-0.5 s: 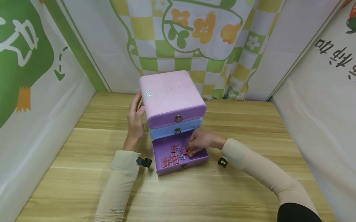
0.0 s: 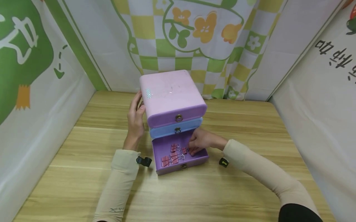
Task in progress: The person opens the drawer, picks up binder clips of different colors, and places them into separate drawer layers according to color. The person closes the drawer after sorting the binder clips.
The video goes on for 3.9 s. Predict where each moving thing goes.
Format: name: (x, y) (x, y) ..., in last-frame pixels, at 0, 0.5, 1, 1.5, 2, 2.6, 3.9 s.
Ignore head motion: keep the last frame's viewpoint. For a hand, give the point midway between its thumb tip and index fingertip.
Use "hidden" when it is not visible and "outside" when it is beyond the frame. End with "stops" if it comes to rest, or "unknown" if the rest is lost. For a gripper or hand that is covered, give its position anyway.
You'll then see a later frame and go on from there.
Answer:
purple plastic drawer: (180, 154) (180, 154) (180, 154) (180, 154) (180, 151) (178, 145) (176, 138)
right hand: (184, 147) (189, 147) (194, 172) (185, 173) (178, 167) (175, 153) (171, 140)

